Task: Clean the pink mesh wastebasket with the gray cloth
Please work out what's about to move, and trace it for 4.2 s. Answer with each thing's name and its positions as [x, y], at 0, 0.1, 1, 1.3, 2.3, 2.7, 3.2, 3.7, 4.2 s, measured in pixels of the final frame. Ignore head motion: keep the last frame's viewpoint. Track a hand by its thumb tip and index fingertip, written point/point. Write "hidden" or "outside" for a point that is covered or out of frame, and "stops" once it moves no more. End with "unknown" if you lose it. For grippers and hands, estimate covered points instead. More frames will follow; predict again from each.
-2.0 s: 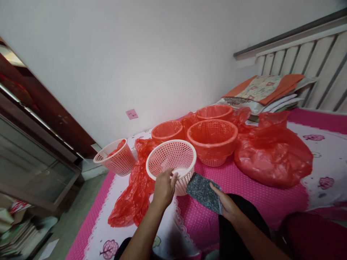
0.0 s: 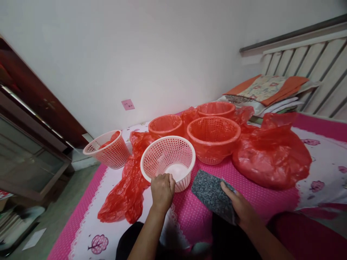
gray cloth: [213, 195] [214, 191] [187, 185] [190, 189] [200, 183] [203, 168] [202, 182] [203, 182] [199, 182]
left hand: [170, 175]/[172, 182] [170, 175]/[171, 182] [174, 182]/[173, 178] [174, 182]/[179, 183] [172, 182]/[177, 184] [171, 182]/[174, 176] [171, 182]/[175, 178] [174, 184]/[176, 172] [177, 186]/[183, 185]
right hand: [218, 182]/[215, 181] [221, 177]/[215, 177] [188, 196]/[179, 181] [196, 187]/[192, 173] [211, 169]/[211, 169] [207, 162]/[207, 155] [206, 187]/[202, 177] [201, 185]/[200, 175] [216, 179]/[216, 174]

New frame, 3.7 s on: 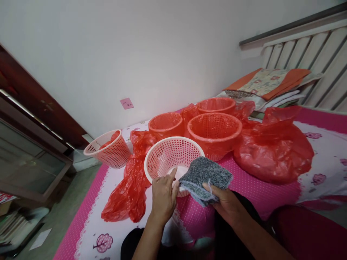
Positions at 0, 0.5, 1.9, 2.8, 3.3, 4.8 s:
pink mesh wastebasket: [173, 162] [174, 162] [174, 183] [182, 194] [187, 206] [182, 206]
gray cloth: [205, 180] [201, 179] [202, 183] [202, 170] [193, 168] [189, 174]
left hand: [177, 182]/[178, 170] [179, 185]/[185, 183] [156, 184]/[155, 174] [151, 193]/[149, 191] [168, 178]/[169, 166] [161, 179]/[165, 170]
right hand: [204, 182]/[202, 173] [219, 176]/[219, 171] [202, 185]/[206, 191] [206, 166]/[199, 152] [199, 171]/[189, 157] [184, 170]/[181, 156]

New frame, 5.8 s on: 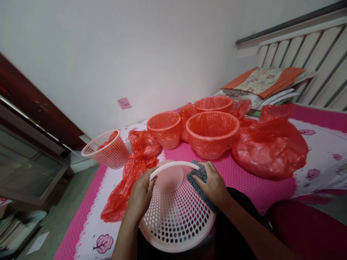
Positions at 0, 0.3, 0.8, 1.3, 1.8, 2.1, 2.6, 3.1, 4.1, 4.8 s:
pink mesh wastebasket: [178, 204] [175, 203] [177, 202] [183, 203] [185, 202] [184, 202] [183, 202] [183, 201] [182, 200] [180, 197]
gray cloth: [200, 183] [203, 193] [205, 189] [185, 168] [194, 171] [188, 171] [182, 167] [181, 164] [186, 163] [201, 176]
left hand: [156, 176]/[160, 167] [153, 175]/[157, 167] [149, 180]/[151, 174] [158, 185]/[156, 171] [166, 173]/[169, 161] [165, 173]/[168, 162] [159, 175]/[158, 160] [158, 181]/[160, 163] [156, 179]/[160, 164] [155, 174]/[156, 162]
right hand: [194, 172]/[195, 164] [200, 180]/[201, 169] [199, 175]/[200, 168] [184, 169]/[178, 162] [194, 169]/[190, 154] [189, 165]/[182, 155] [164, 179]/[150, 171] [163, 170]/[160, 173] [190, 167]/[188, 164] [202, 171]/[201, 159]

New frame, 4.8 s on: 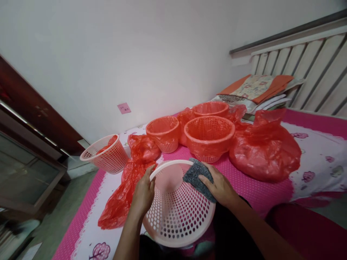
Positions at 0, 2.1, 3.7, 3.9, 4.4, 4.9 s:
pink mesh wastebasket: [178, 201] [177, 196] hidden [171, 179] stops
gray cloth: [199, 179] [207, 189] [247, 228] [242, 236] [201, 241] [202, 237]
left hand: [154, 177]/[155, 165] [145, 186]/[146, 182] unknown
right hand: [200, 174]/[199, 162] [203, 168]/[208, 171] [230, 193]/[238, 202] [217, 206]/[226, 212] [215, 238]/[215, 227] [206, 211]/[210, 206]

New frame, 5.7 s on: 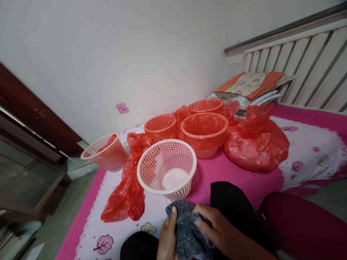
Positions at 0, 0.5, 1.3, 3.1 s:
gray cloth: [190, 230] [195, 215] [231, 217] [208, 209]
left hand: [178, 206]/[186, 207] [177, 216]/[176, 222] [200, 206]/[198, 200] [140, 203]/[150, 210]
right hand: [195, 220]/[196, 225] [213, 183]/[210, 186] [241, 182]/[240, 184] [239, 176]/[257, 177]

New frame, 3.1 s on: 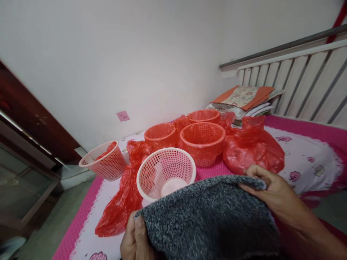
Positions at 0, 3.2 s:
gray cloth: [209, 219] [177, 227]
left hand: [140, 212]/[150, 220] [152, 225]/[142, 206]
right hand: [237, 185]/[255, 186] [179, 197]/[173, 195]

